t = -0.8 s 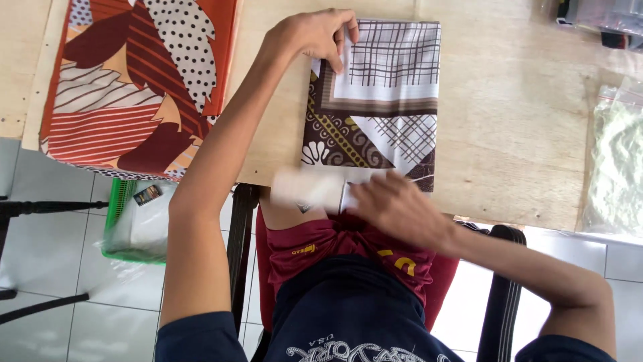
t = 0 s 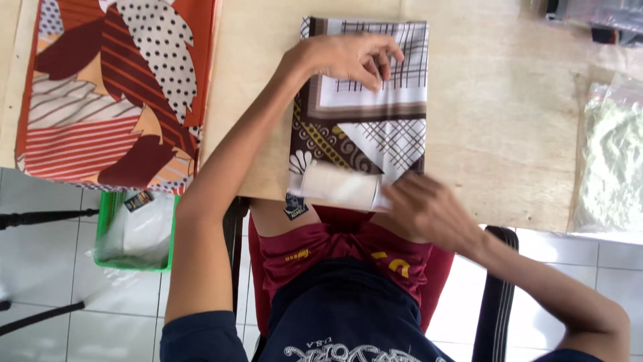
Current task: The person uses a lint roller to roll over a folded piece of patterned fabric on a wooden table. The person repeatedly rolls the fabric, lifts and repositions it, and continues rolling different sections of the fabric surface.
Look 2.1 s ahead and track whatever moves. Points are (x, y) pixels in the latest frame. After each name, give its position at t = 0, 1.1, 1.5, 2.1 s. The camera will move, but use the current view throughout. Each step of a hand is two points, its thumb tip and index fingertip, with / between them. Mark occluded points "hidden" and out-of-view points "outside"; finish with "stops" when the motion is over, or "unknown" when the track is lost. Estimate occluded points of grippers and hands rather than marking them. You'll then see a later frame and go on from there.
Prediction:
white lint roller: (347, 187) (377, 164) (413, 149) (409, 200)
left hand: (377, 86)/(401, 62) (375, 93)/(405, 59) (404, 88)/(422, 74) (412, 98)/(427, 81)
right hand: (382, 199)/(385, 187) (411, 190)/(410, 179) (446, 165)/(452, 156) (451, 214)/(452, 195)

